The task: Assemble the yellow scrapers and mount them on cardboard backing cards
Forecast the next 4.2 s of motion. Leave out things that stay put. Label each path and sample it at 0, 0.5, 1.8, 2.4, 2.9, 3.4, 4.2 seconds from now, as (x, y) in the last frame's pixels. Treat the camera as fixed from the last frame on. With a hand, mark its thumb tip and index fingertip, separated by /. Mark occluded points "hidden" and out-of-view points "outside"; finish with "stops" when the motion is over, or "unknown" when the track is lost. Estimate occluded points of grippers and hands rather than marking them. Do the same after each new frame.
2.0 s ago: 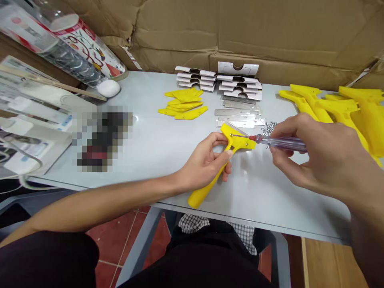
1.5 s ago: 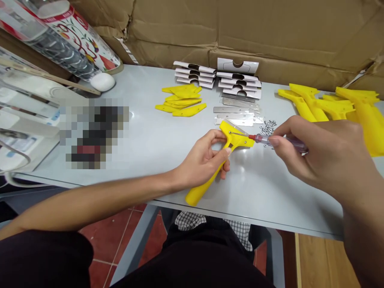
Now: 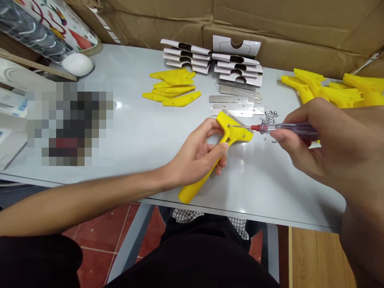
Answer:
clear-handled screwdriver with red collar: (271, 129) (271, 130) (272, 129) (271, 134) (272, 131) (283, 134) (296, 137)
left hand: (235, 144)/(229, 135) (237, 147)/(229, 135) (236, 147)/(226, 137) (234, 146)/(226, 140) (232, 145)/(226, 138) (234, 144)/(231, 133) (231, 130)/(230, 129)
right hand: (273, 132)/(287, 126) (275, 137)/(276, 125) (270, 135)/(282, 127) (270, 136)/(279, 132) (274, 139)/(277, 130) unknown

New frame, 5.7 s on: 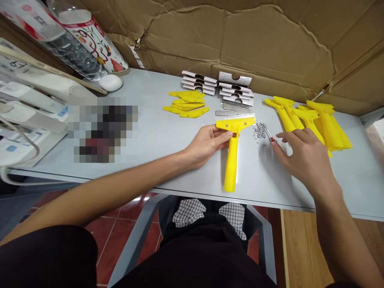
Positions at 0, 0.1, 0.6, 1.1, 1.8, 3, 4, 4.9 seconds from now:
yellow scraper with blade: (232, 150) (232, 149) (234, 145) (240, 146) (241, 146) (246, 142) (274, 118) (279, 117)
clear-handled screwdriver with red collar: (272, 141) (279, 149) stops
black and white backing card: (235, 79) (235, 79) (235, 79) (238, 77) (248, 63) (238, 92) (235, 145) (242, 155)
left hand: (237, 133)/(237, 132) (238, 133)/(237, 133) (235, 126)/(228, 116) (222, 81)/(226, 74) (224, 69)/(229, 63) (229, 92)/(226, 83) (235, 153)/(235, 126) (231, 156)/(241, 144)
right hand: (274, 143)/(274, 140) (259, 149)/(259, 148) (226, 153)/(232, 150) (235, 152)/(238, 150) (235, 150)/(238, 149) (242, 143)/(244, 144) (267, 117)/(274, 122) (274, 113)/(279, 117)

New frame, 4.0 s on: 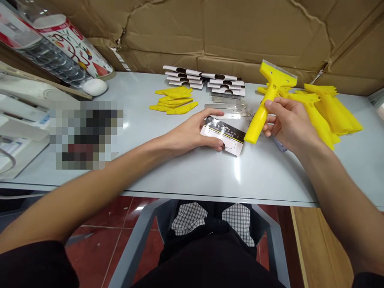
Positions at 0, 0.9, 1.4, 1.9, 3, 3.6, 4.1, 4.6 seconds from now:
yellow scraper with blade: (266, 102) (273, 100) (270, 101) (264, 105) (267, 104) (262, 108) (251, 121) (231, 144)
black and white backing card: (223, 135) (232, 145) (231, 140) (236, 140) (230, 137) (230, 144) (233, 150) (230, 138)
left hand: (226, 146)/(226, 117) (223, 150)/(232, 135) (226, 147)/(231, 127) (230, 146)/(233, 121) (229, 149)/(228, 120) (233, 153)/(228, 126) (235, 159)/(231, 131) (235, 146)/(224, 115)
right hand: (258, 101)/(267, 107) (265, 95)/(273, 101) (255, 102)/(265, 107) (249, 109)/(255, 112) (255, 112)/(254, 108) (245, 119)/(248, 116) (260, 101)/(254, 112) (247, 115)/(248, 114)

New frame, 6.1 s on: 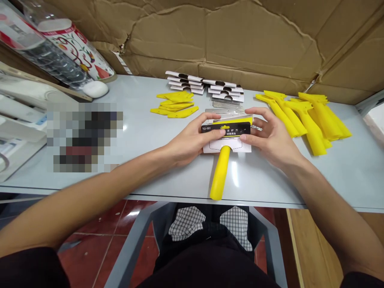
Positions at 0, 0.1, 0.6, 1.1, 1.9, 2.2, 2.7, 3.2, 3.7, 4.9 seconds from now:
yellow scraper with blade: (224, 155) (225, 155) (228, 155) (230, 157) (228, 159) (226, 159) (226, 147) (226, 148) (229, 153) (227, 156)
black and white backing card: (227, 137) (226, 138) (229, 138) (230, 140) (230, 137) (227, 138) (223, 119) (218, 118) (223, 124) (230, 130)
left hand: (228, 130)/(221, 117) (221, 120)/(220, 118) (224, 121)/(225, 120) (226, 123)/(225, 118) (223, 109)/(226, 117) (233, 144)/(229, 124) (226, 122)/(221, 105) (219, 120)/(216, 112) (219, 137)/(226, 125) (221, 140)/(226, 134)
right hand: (239, 141)/(245, 113) (239, 141)/(245, 112) (241, 140)/(248, 111) (249, 120)/(250, 114) (247, 119)/(248, 123) (247, 117)/(246, 123) (223, 156)/(232, 121) (226, 155)/(224, 124) (229, 157)/(224, 138) (234, 152)/(230, 150)

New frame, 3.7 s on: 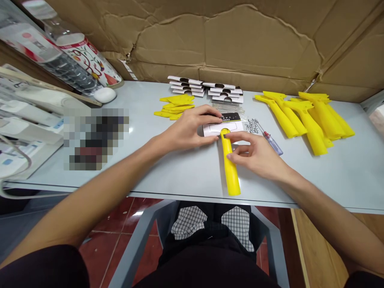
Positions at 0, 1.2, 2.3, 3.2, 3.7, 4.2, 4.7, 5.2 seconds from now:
yellow scraper with blade: (228, 154) (227, 156) (227, 153) (224, 155) (181, 146) (134, 109) stops
black and white backing card: (222, 125) (229, 130) (226, 129) (226, 129) (185, 116) (141, 89) stops
left hand: (218, 138)/(225, 126) (221, 141)/(226, 135) (211, 163)/(215, 139) (228, 149)/(230, 139) (186, 140)/(191, 128) (151, 99)/(147, 95) (156, 100)/(161, 94) unknown
right hand: (227, 157)/(223, 139) (232, 152)/(230, 150) (237, 172)/(239, 150) (234, 173)/(239, 151) stops

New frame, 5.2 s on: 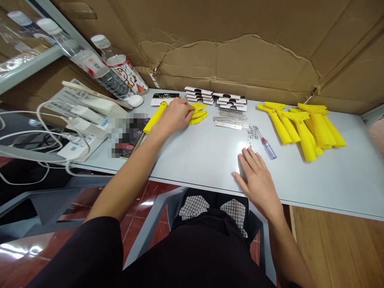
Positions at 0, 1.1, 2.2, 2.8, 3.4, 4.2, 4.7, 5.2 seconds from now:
yellow scraper handle without blade: (305, 137) (303, 133) (311, 134) (228, 154) (223, 148) (218, 150) stops
flat yellow clamp plate: (198, 119) (202, 124) (198, 125) (192, 128) stops
right hand: (233, 173)/(238, 155) (303, 136)/(311, 138) (312, 135)/(319, 136) (231, 155)/(235, 157) (248, 123)/(253, 131) (250, 128)/(250, 131) (251, 127)/(250, 130) (247, 127)/(245, 127)

